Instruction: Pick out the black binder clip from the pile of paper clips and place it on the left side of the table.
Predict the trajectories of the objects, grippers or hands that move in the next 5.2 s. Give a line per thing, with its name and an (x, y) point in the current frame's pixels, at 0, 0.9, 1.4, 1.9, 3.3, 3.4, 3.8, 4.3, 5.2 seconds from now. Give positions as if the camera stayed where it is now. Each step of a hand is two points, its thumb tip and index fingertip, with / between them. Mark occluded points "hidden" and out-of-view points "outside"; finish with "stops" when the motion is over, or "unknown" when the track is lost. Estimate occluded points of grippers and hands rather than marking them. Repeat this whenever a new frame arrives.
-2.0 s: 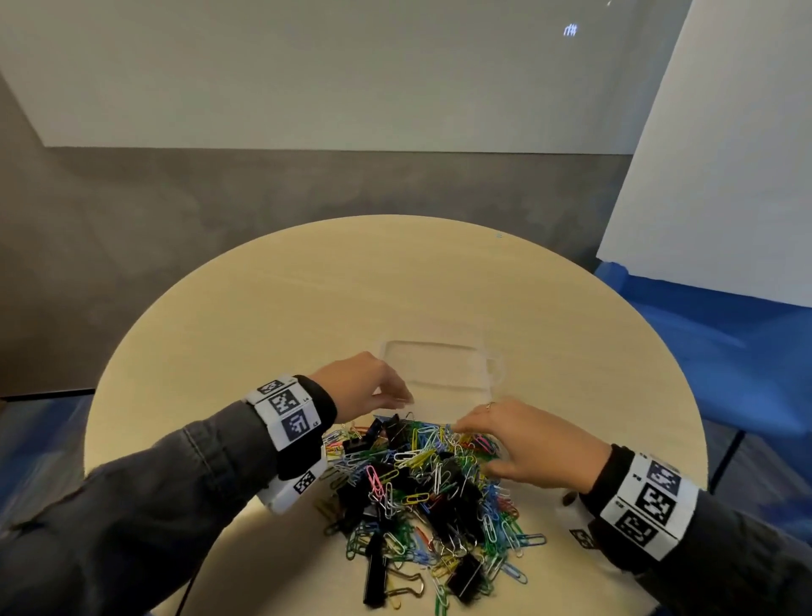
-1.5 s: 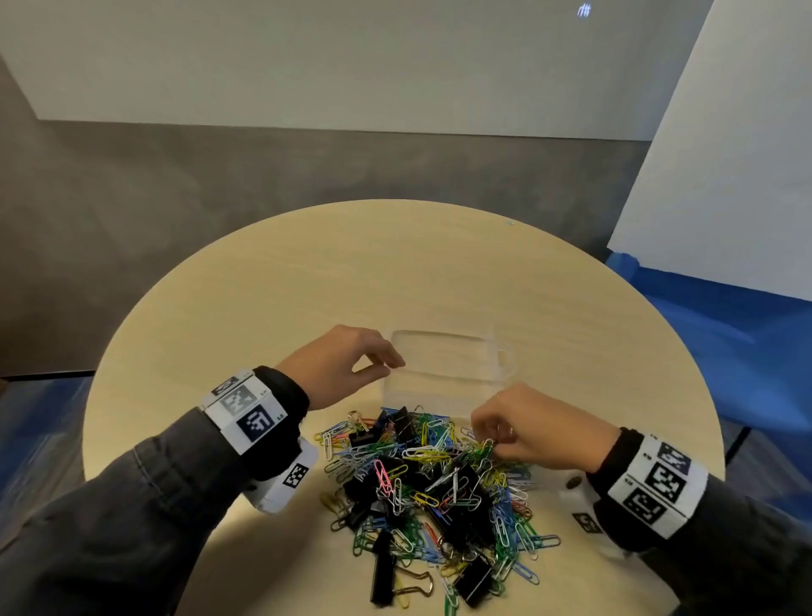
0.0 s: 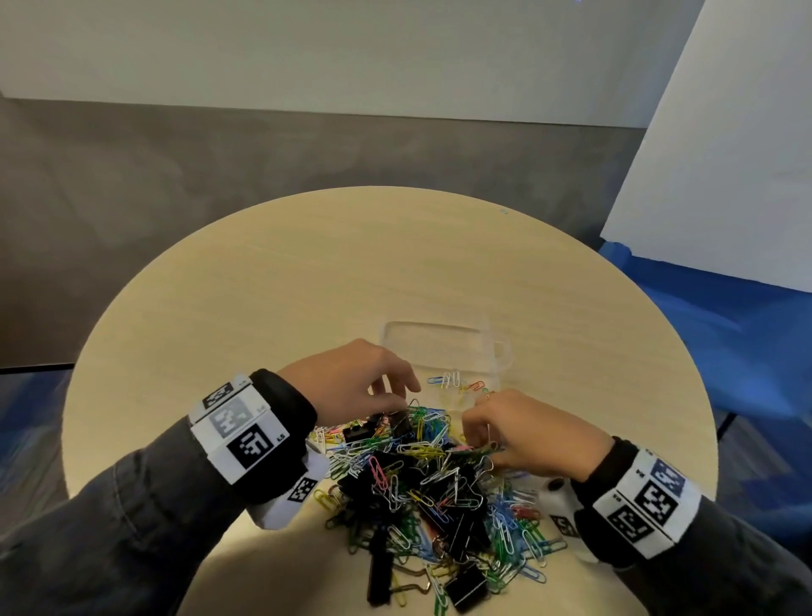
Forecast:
black binder clip: hidden hidden hidden hidden (374, 383) (340, 382) (327, 395) (331, 392) (339, 385)
black binder clip: hidden hidden hidden hidden (397, 418) (397, 418) (397, 418) (399, 405) (476, 388)
black binder clip: hidden hidden hidden hidden hidden hidden (357, 432) (364, 426) (321, 383)
left hand: (411, 398)/(423, 388) (417, 468)/(426, 448) (420, 400)/(423, 400) (405, 378)/(425, 324) (381, 360)/(389, 368) (350, 358)/(357, 365) (346, 367)/(348, 363) (362, 440)/(366, 414) (340, 371)/(345, 364)
right hand: (482, 457)/(467, 449) (423, 472)/(432, 441) (452, 408)/(453, 410) (452, 412)/(437, 394) (552, 382)/(543, 381) (544, 377)/(535, 372) (438, 431)/(405, 406) (418, 406)/(414, 401) (485, 384)/(483, 384)

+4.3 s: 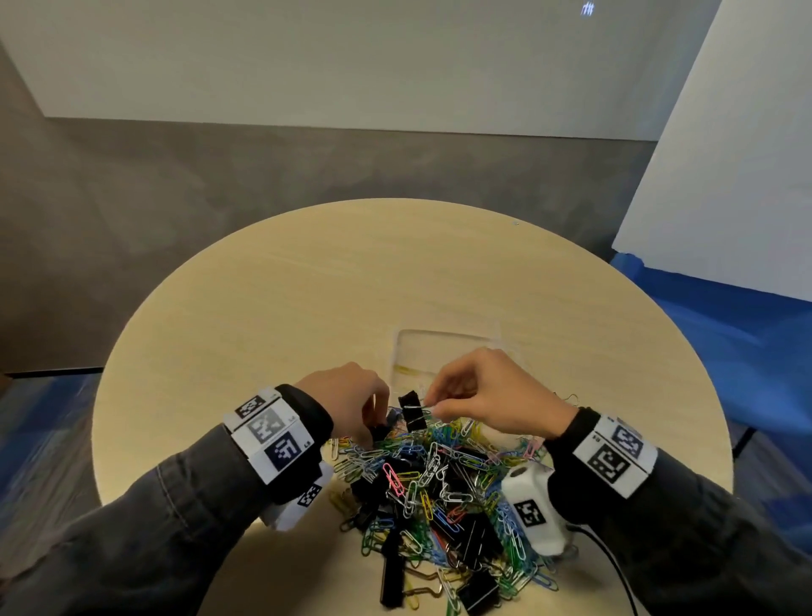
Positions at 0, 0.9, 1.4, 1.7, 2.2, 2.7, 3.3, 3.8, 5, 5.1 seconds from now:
black binder clip: (412, 410) (480, 395) (528, 385) stops
black binder clip: (378, 431) (337, 388) hidden hidden hidden (337, 382) stops
black binder clip: hidden (392, 421) (386, 422) (391, 426) (386, 408) (316, 392) hidden hidden hidden hidden
black binder clip: hidden hidden hidden hidden (500, 434) (561, 385) hidden hidden hidden hidden
black binder clip: hidden hidden hidden hidden hidden (460, 480) (460, 480) (488, 417) (553, 389) (553, 389)
black binder clip: hidden hidden hidden hidden hidden hidden hidden (393, 454) (408, 425) (405, 419)
left hand: (376, 445)/(379, 419) (355, 377)/(360, 370) (385, 425)/(404, 408) (391, 428)/(398, 421) (388, 417)/(384, 395) (307, 401)/(315, 384) (397, 470)/(406, 434) (383, 493)/(412, 456) (428, 464)/(435, 442) (427, 457)/(433, 438)
right hand: (431, 412)/(427, 406) (497, 391)/(495, 391) (485, 481)/(459, 446) (487, 481)/(459, 446) (495, 443)/(478, 432) (562, 369)/(550, 375) (459, 486)/(478, 461) (493, 435)/(473, 410) (456, 454)/(449, 440) (437, 482)/(427, 458)

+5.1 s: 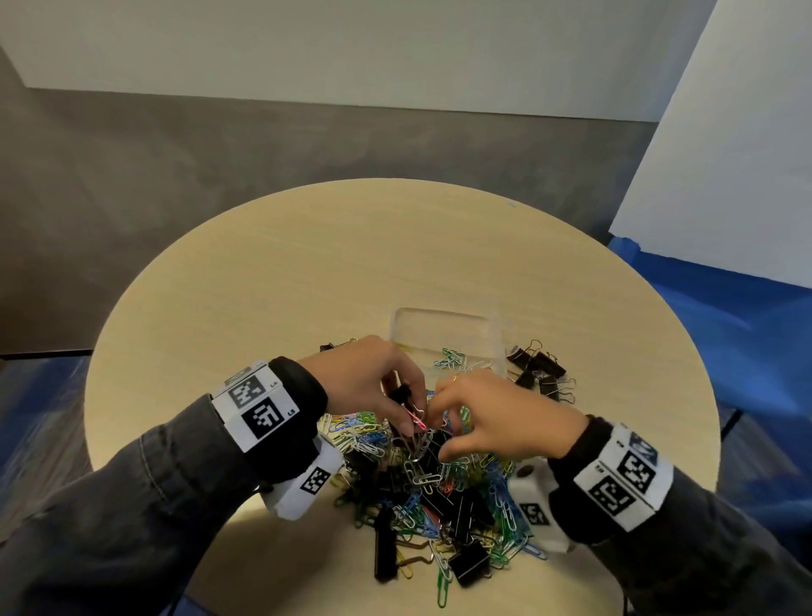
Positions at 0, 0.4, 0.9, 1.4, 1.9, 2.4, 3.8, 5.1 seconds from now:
black binder clip: (400, 395) (394, 379) (400, 390) (406, 400) (404, 398) (408, 390) (311, 334) (310, 340)
black binder clip: (438, 446) (441, 450) (483, 386) (528, 383) (527, 386) (586, 408) hidden hidden
left hand: (422, 432)/(428, 413) (420, 417)/(427, 398) (423, 376)/(431, 394) (447, 429)/(429, 400) (448, 426)/(441, 392) (440, 409)/(444, 384) (313, 340)/(325, 339) (382, 472)/(370, 424)
right hand: (431, 457)/(422, 434) (439, 450)/(441, 440) (482, 374)/(498, 373) (532, 386)/(523, 357) (515, 400)/(500, 367) (577, 416)/(560, 393) (474, 424)/(459, 414) (543, 411)/(559, 388)

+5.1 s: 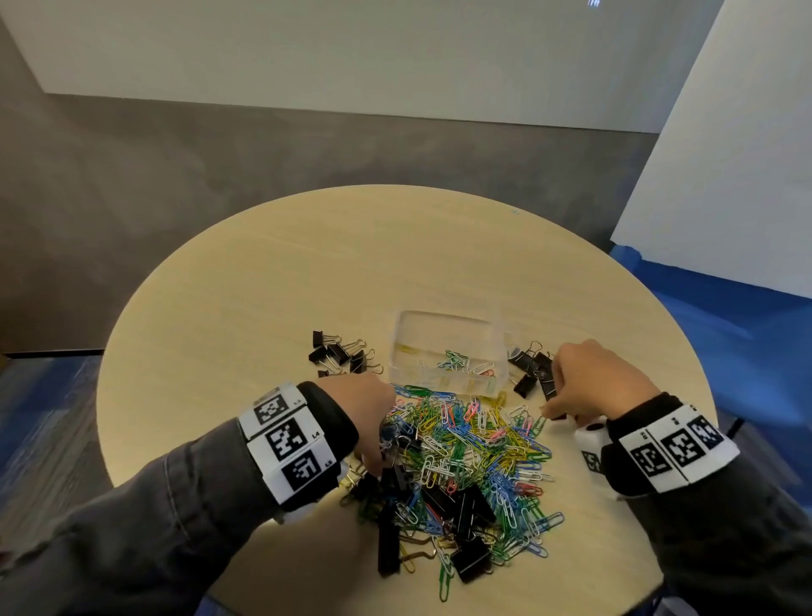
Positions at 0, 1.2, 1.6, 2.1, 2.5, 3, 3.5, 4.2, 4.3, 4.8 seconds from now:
black binder clip: hidden (485, 463) (560, 402) (560, 411) (560, 419) hidden hidden hidden hidden hidden
black binder clip: hidden hidden (417, 453) (403, 431) (341, 359) (323, 361) hidden hidden hidden hidden
black binder clip: hidden (479, 501) (479, 501) (479, 501) (476, 497) (490, 442) (567, 415) hidden hidden hidden
black binder clip: hidden hidden hidden (394, 474) (394, 474) (394, 474) (394, 474) (399, 472) (399, 474) (413, 455)
left hand: (385, 468)/(374, 422) (386, 421)/(382, 394) (413, 485)/(414, 448) (400, 445)/(408, 425) (341, 373)/(341, 353) (321, 374)/(329, 357) (394, 412)/(401, 386) (400, 478)/(407, 440) (394, 478)/(406, 447) (406, 472)/(432, 435)
right hand: (543, 412)/(560, 390) (474, 472)/(469, 471) (563, 407)/(546, 403) (482, 474)/(485, 450) (478, 500)/(459, 476) (482, 455)/(487, 440) (556, 399)/(556, 402) (464, 505)/(458, 472) (460, 493)/(455, 467) (470, 485)/(448, 458)

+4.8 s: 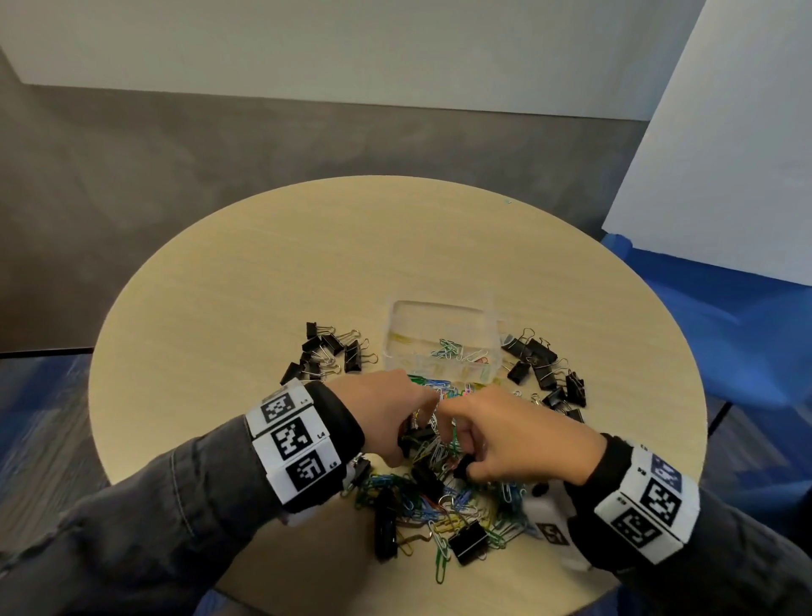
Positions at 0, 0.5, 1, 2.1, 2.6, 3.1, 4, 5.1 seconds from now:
black binder clip: (464, 467) (563, 383) hidden hidden hidden hidden hidden hidden
black binder clip: (409, 441) (388, 373) (331, 367) hidden hidden (326, 369) stops
black binder clip: hidden (403, 423) (403, 423) (406, 423) (352, 364) (331, 347) hidden hidden
black binder clip: hidden (422, 433) (422, 433) (432, 449) (547, 375) hidden hidden hidden
pile of colored paper clips: (439, 467) (439, 467) (439, 467) (439, 467) (439, 467) (439, 467) (450, 446) (442, 448)
left hand: (402, 458)/(427, 421) (400, 368)/(419, 351) (324, 371)/(341, 355) (414, 429)/(415, 408) (358, 369)/(355, 354) (334, 351)/(330, 333) (386, 415)/(438, 388) (390, 454)/(399, 383)
right hand: (464, 468)/(443, 443) (566, 373)/(543, 368) (466, 422)/(455, 412) (440, 443)/(437, 439) (536, 361)/(551, 369) (507, 385)/(501, 378) (477, 445)/(454, 400) (473, 457)/(451, 401)

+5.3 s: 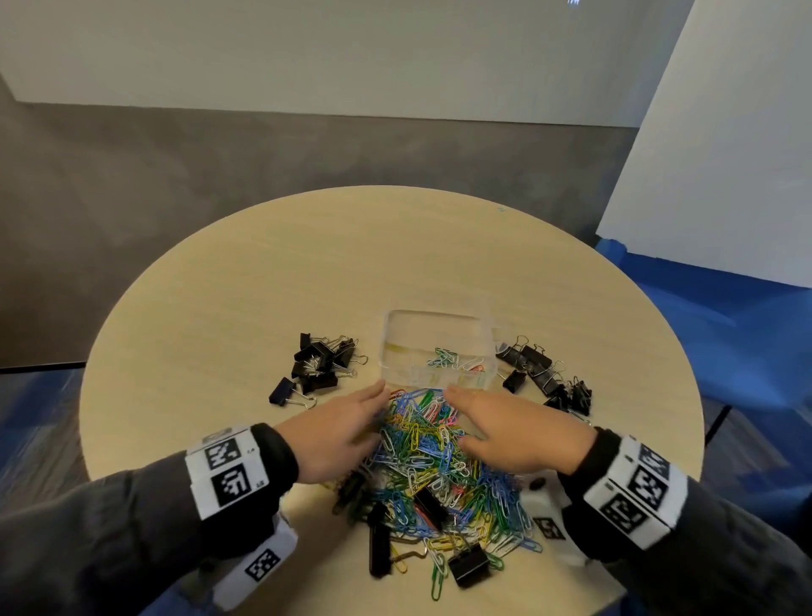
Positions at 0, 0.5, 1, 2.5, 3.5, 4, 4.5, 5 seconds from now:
large black binder clip: (379, 550) (379, 550) (382, 566) (346, 410) (325, 413) hidden hidden hidden
large black binder clip: (468, 565) (468, 565) (464, 564) (519, 412) stops
black binder clip: (430, 507) (430, 507) (430, 507) (424, 507) (512, 391) (501, 394) stops
small black binder clip: (351, 489) (351, 489) (351, 489) (351, 489) (352, 485) (349, 444) (325, 413) (327, 404)
small black binder clip: (377, 514) (377, 514) (377, 514) (377, 514) (377, 514) (380, 524) (395, 532) (398, 526)
left hand: (385, 432)/(397, 377) (377, 546)/(396, 467) (393, 583)/(400, 528) (354, 414)/(360, 398) (358, 507)/(384, 482) (360, 471)/(373, 441) (322, 424)/(339, 408) (344, 415)/(353, 391)
right hand: (458, 435)/(444, 391) (488, 531)/(468, 490) (461, 566)/(439, 554) (432, 516)/(403, 487) (506, 394)/(508, 379) (398, 543)/(362, 513) (388, 524)/(370, 522) (405, 519)/(378, 513)

